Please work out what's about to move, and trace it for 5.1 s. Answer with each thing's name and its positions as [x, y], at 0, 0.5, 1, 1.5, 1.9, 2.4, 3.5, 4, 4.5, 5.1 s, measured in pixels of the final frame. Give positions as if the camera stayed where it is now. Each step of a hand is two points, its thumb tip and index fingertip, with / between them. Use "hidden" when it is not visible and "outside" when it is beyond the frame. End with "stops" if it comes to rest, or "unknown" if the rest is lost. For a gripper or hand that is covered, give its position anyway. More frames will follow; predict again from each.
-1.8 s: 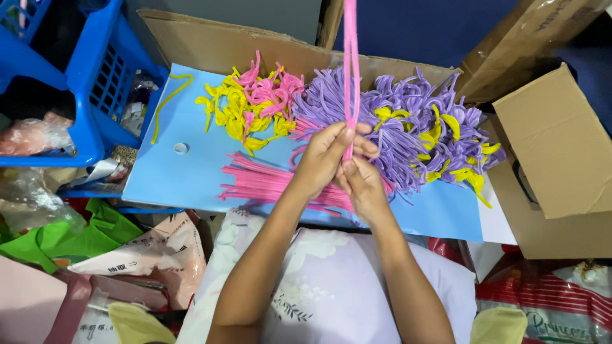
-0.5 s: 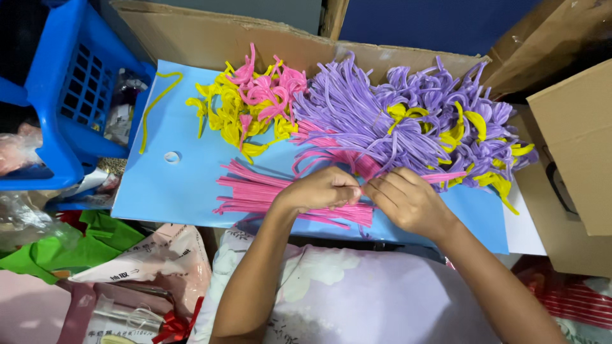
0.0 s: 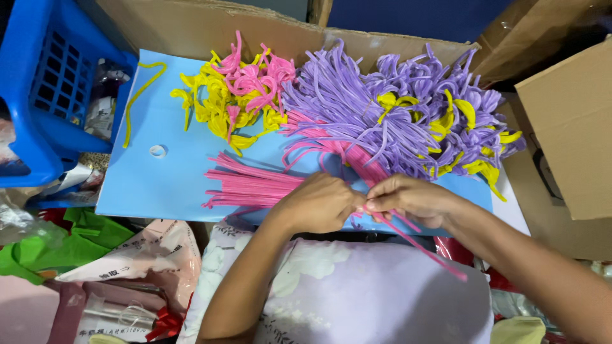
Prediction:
pink pipe cleaner bunch: [366, 206] [350, 190] [360, 177] [335, 166] [334, 185] [348, 181] [353, 172] [330, 137] [326, 136] [343, 136]
left hand: [357, 209]/[347, 216] [348, 189]/[341, 201] [344, 185]/[343, 186] [322, 170]/[326, 175] [324, 187]/[326, 197] [329, 187]/[329, 189] [336, 187]/[337, 185] [331, 128]/[345, 133] [328, 131]/[343, 134] [335, 152]/[335, 145]
right hand: [370, 205]/[366, 213] [352, 194]/[357, 190] [364, 177]/[368, 190] [359, 165]/[357, 155] [343, 190]/[338, 183] [346, 181]/[348, 185] [352, 173]/[358, 177] [342, 150]/[333, 153] [320, 166]/[315, 175] [340, 155]/[339, 155]

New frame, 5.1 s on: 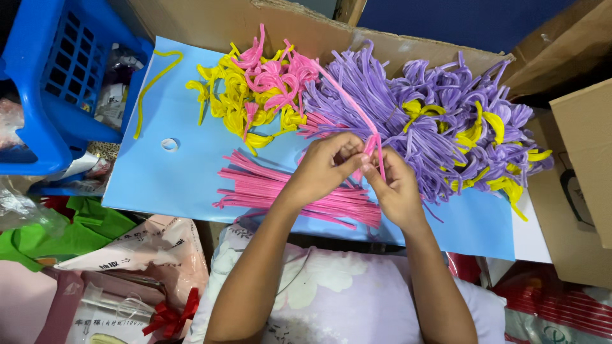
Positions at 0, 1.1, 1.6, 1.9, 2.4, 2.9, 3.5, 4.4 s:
pink pipe cleaner bunch: [372, 145] [373, 152] [367, 149] [372, 147] [365, 150] [377, 154] [360, 156] [351, 160]
left hand: [362, 161]/[363, 154] [368, 173]/[357, 172] [364, 166]/[351, 170] [375, 169]/[373, 171] [368, 151]/[373, 156] [379, 157]/[384, 149] [370, 149]/[384, 155] [362, 146]/[377, 142]
right hand: [367, 164]/[366, 164] [372, 177]/[372, 175] [377, 173]/[371, 167] [388, 165]/[375, 167] [378, 169]/[364, 171] [360, 168]/[343, 173] [352, 178]/[341, 195] [347, 185]/[340, 202]

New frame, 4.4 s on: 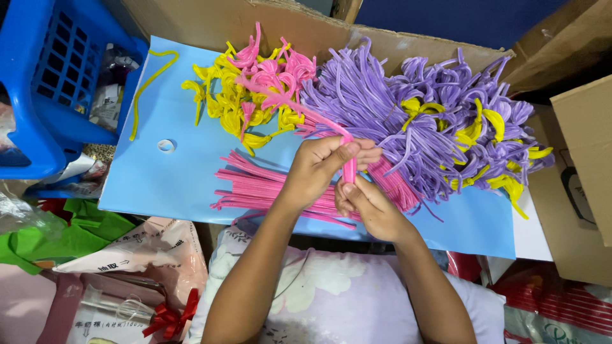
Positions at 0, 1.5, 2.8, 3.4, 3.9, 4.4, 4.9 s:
pink pipe cleaner bunch: [349, 161] [362, 152] [346, 162] [352, 157] [345, 156] [352, 160] [361, 177]
left hand: [359, 146]/[375, 142] [357, 152]/[364, 154] [330, 150]/[349, 118] [379, 158]/[405, 148] [368, 148]/[392, 125] [384, 161]/[400, 126] [363, 184]/[365, 195]
right hand: [345, 185]/[338, 203] [362, 172]/[357, 194] [366, 177]/[352, 190] [376, 179]/[372, 195] [369, 170]/[369, 165] [378, 172]/[375, 178] [374, 178]/[379, 184]

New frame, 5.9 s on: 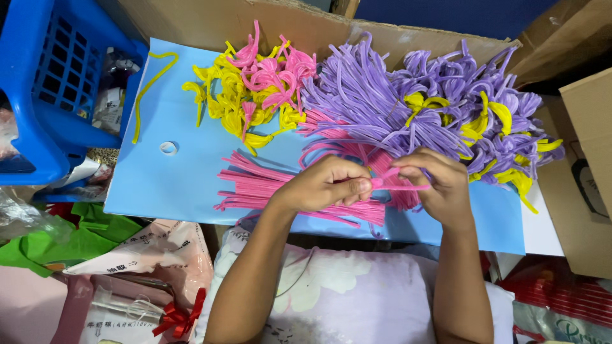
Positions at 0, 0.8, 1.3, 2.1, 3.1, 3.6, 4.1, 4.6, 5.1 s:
pink pipe cleaner bunch: [373, 183] [380, 190] [369, 197] [384, 168] [397, 185] [389, 189] [387, 195] [381, 182] [358, 152]
left hand: [370, 186]/[369, 200] [374, 188]/[377, 200] [351, 213]/[349, 212] [368, 177]/[375, 178] [377, 201]/[389, 198] [379, 193]/[379, 206] [368, 203]/[370, 201] [382, 188]/[379, 183] [366, 151]/[375, 140]
right hand: [401, 167]/[394, 167] [384, 188]/[386, 205] [379, 198]/[384, 206] [386, 172]/[387, 194] [393, 188]/[402, 208] [391, 194]/[396, 184] [385, 198]/[387, 194] [389, 187]/[387, 183] [372, 177]/[373, 173]

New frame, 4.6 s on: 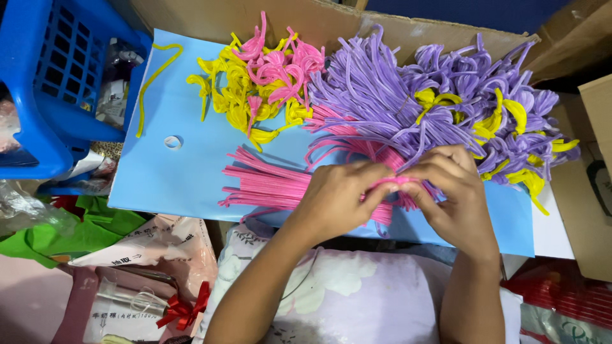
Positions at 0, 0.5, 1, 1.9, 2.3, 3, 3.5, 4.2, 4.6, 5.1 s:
pink pipe cleaner bunch: [392, 181] [369, 149] [377, 154] [352, 157] [357, 194] [358, 176] [363, 178] [372, 177] [378, 174] [401, 167]
left hand: [393, 187]/[390, 181] [378, 148]/[387, 137] [389, 161]/[396, 133] [344, 165]/[357, 171] [346, 197]/[350, 199] [353, 185]/[361, 190] [368, 185]/[365, 191] [382, 182]/[381, 190] [384, 182]/[389, 183] [375, 173]/[382, 177]
right hand: [401, 186]/[398, 181] [382, 174]/[384, 171] [377, 170]/[374, 183] [380, 164]/[379, 158] [355, 199]/[366, 197] [378, 178]/[375, 173] [380, 176]/[377, 176] [391, 170]/[382, 168] [395, 171]/[392, 160] [431, 160]/[425, 160]

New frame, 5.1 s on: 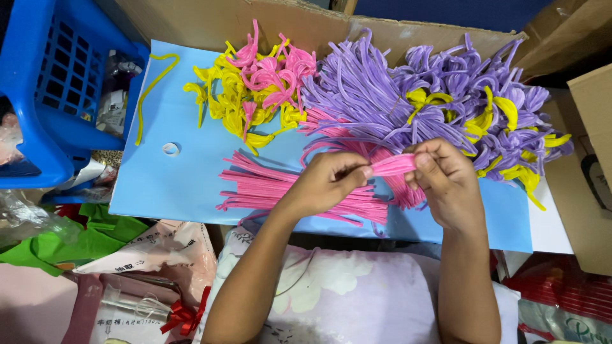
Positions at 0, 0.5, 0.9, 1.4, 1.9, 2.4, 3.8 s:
pink pipe cleaner bunch: [393, 165] [396, 169] [401, 160] [399, 182] [402, 187] [399, 192] [404, 194]
left hand: [368, 172]/[375, 175] [377, 184]/[373, 197] [382, 183]/[377, 199] [390, 194]/[382, 214] [389, 199]/[396, 215] [390, 209]/[402, 220] [388, 206]/[400, 204]
right hand: [423, 158]/[418, 158] [414, 163]/[419, 150] [397, 166]/[398, 161] [399, 172]/[399, 167] [410, 168]/[399, 166] [407, 173]/[396, 170] [416, 175]/[380, 180]

